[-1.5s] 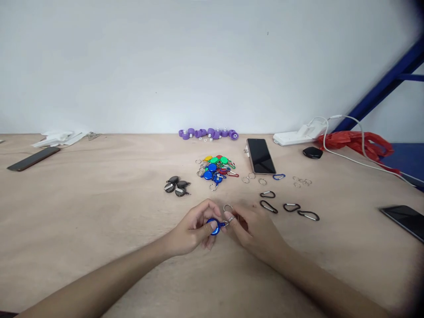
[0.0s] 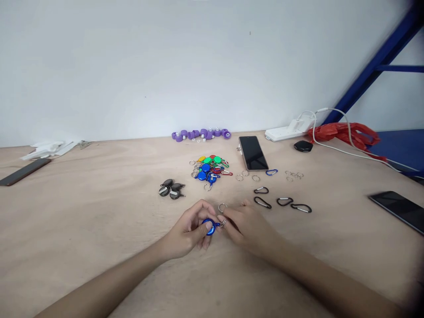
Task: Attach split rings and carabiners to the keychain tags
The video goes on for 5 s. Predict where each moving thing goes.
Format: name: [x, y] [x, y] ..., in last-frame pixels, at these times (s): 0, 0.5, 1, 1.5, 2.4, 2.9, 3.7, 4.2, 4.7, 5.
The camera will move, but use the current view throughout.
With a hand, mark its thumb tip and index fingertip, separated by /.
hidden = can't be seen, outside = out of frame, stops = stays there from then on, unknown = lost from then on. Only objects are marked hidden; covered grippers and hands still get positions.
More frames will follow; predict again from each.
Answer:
blue retractable keychain tag: [209, 227] [209, 227] [208, 225] [203, 210] [213, 216] [212, 221] [218, 238] [214, 244] [209, 244] [208, 248]
silver split ring: [223, 223] [224, 222] [224, 221] [219, 217] [224, 224] [219, 237] [220, 256] [206, 261] [201, 258] [200, 261]
small metal connector ring: hidden hidden hidden hidden [291, 174] [229, 213] [219, 231] [220, 234] hidden hidden
left hand: [216, 222]/[213, 217] [217, 221]/[214, 218] [221, 227]/[214, 216] [213, 209]/[208, 207] [215, 220]/[218, 213] [213, 217]/[222, 217] [218, 223]/[221, 254] [225, 239]/[221, 255] [219, 230]/[216, 248] [222, 231]/[215, 253]
right hand: [224, 216]/[228, 226] [224, 217]/[226, 221] [227, 218]/[226, 218] [229, 227]/[232, 232] [290, 178]/[292, 177] [232, 212]/[236, 216] [224, 229]/[234, 246] [226, 230]/[238, 244] [273, 173]/[271, 171] [273, 174]/[272, 173]

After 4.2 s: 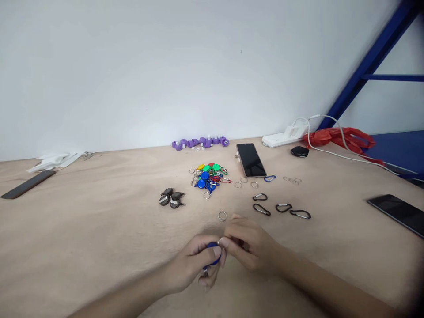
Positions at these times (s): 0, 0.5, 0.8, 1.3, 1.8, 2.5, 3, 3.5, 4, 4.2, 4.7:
blue retractable keychain tag: [213, 254] [209, 252] [209, 254] [211, 255] [210, 260] [212, 259] [204, 243] [204, 242] [210, 222] [213, 209] [205, 175]
silver split ring: [205, 271] [200, 268] [200, 272] [201, 270] [198, 272] [202, 273] hidden hidden hidden [206, 213] hidden
small metal connector ring: [219, 243] hidden hidden hidden [215, 245] [213, 239] [212, 235] [212, 234] [218, 220] [221, 208] hidden
blue carabiner: [270, 178] [269, 179] [271, 181] [261, 184] [220, 240] [217, 239] [217, 231] [215, 232] [228, 219] [230, 207] [216, 171]
left hand: [224, 248]/[220, 264] [217, 238]/[216, 258] [220, 239]/[215, 263] [216, 241]/[217, 263] [216, 232]/[217, 269] [220, 239]/[218, 266] [221, 239]/[215, 256] [219, 241]/[215, 257] [216, 233]/[213, 223] [204, 209]/[200, 204] [188, 169]/[184, 162]
right hand: [224, 238]/[237, 253] [270, 179]/[269, 178] [271, 180]/[270, 180] [259, 185]/[265, 188] [221, 245]/[225, 255] [223, 242]/[227, 250] [221, 234]/[222, 240] [220, 235]/[221, 243] [233, 217]/[235, 228] [236, 203]/[236, 212] [222, 169]/[220, 172]

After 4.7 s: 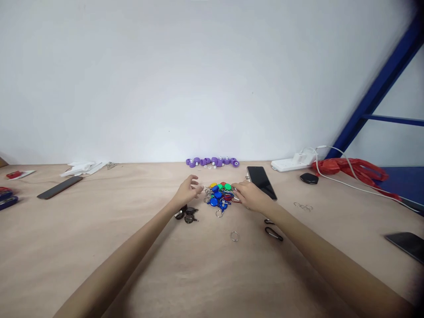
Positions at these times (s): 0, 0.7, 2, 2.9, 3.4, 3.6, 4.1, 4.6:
black retractable keychain tag: [190, 211] [190, 216] [221, 244] [223, 248] [222, 248] [220, 249] [222, 256] [221, 257]
silver split ring: [235, 236] [235, 236] [239, 233] [234, 249] [234, 252] [236, 252] [239, 256] [238, 261]
left hand: [204, 186]/[200, 180] [196, 221]/[198, 207] [237, 242]/[233, 254] [229, 247]/[229, 245] [229, 246]/[227, 244] [231, 244]/[227, 241] [238, 249]/[231, 244] [239, 250]/[231, 245]
right hand: [235, 190]/[232, 192] [270, 210]/[264, 213] [242, 229]/[245, 238] [237, 255]/[240, 262] [237, 259]/[241, 266] [236, 256]/[244, 262] [242, 258]/[246, 276] [236, 264]/[243, 286]

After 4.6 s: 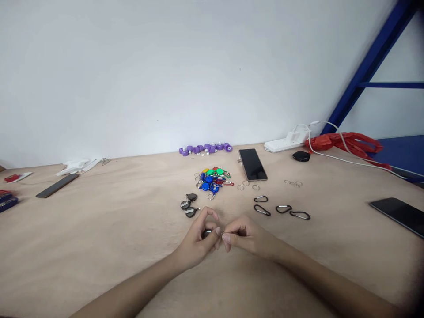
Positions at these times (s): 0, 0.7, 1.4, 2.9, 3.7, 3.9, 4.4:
black retractable keychain tag: [208, 233] [213, 225] [218, 223] [220, 225] [219, 225] [221, 224] [223, 230]
silver split ring: [223, 236] [219, 240] [216, 243] [222, 245] [221, 246] [223, 246] [225, 251]
small metal connector ring: hidden hidden hidden hidden [294, 180] [273, 183] [223, 228]
left hand: [223, 226]/[218, 222] [221, 222]/[214, 217] [225, 229]/[224, 220] [224, 234]/[226, 223] [224, 233]/[225, 222] [224, 232]/[227, 221] [226, 232]/[232, 233]
right hand: [220, 237]/[228, 256] [227, 247]/[223, 255] [243, 198]/[237, 195] [299, 179]/[304, 185] [295, 180]/[297, 182] [273, 179]/[276, 181] [224, 229]/[229, 237]

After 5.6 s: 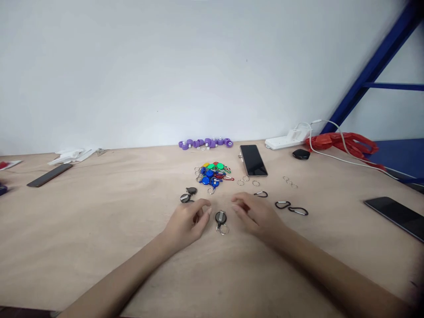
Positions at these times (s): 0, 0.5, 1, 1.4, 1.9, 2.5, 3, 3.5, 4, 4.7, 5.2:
black retractable keychain tag: [221, 217] [221, 217] [221, 217] [220, 218] [217, 218] [213, 214] [212, 213] [215, 218] [215, 229] [213, 231] [214, 233]
silver split ring: [224, 229] [224, 229] [224, 229] [223, 229] [223, 228] [214, 230] [214, 230] [215, 236] [208, 247] stops
small black carabiner: [260, 194] [260, 194] [260, 194] [260, 194] [260, 194] [259, 194] [258, 194] [249, 199] [231, 220] [226, 211] [223, 220]

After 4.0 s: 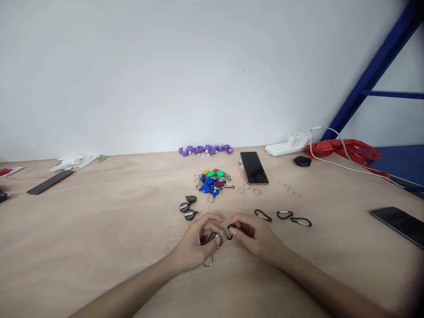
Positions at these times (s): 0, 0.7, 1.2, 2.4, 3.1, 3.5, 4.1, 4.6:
black retractable keychain tag: [215, 240] [213, 243] [214, 245] [218, 247] [210, 203] [209, 199] [207, 194] [207, 194]
small metal connector ring: [219, 238] hidden hidden [218, 233] [215, 201] hidden hidden hidden
small black carabiner: [232, 231] [227, 222] [223, 231] [222, 231] [224, 199] [226, 186] hidden hidden
black carabiner: [263, 215] [263, 215] [263, 215] [263, 215] [263, 215] [263, 215] [262, 214] [251, 219]
left hand: [228, 240]/[222, 226] [225, 240]/[220, 239] [227, 237]/[218, 239] [220, 233]/[214, 236] [213, 210]/[210, 205] [192, 189]/[196, 185] [195, 216]/[192, 211] [196, 218]/[197, 216]
right hand: [231, 230]/[230, 235] [224, 220]/[221, 230] [227, 228]/[235, 241] [226, 232]/[230, 242] [226, 194]/[234, 207] [234, 184]/[228, 183] [260, 217]/[266, 216] [251, 220]/[255, 221]

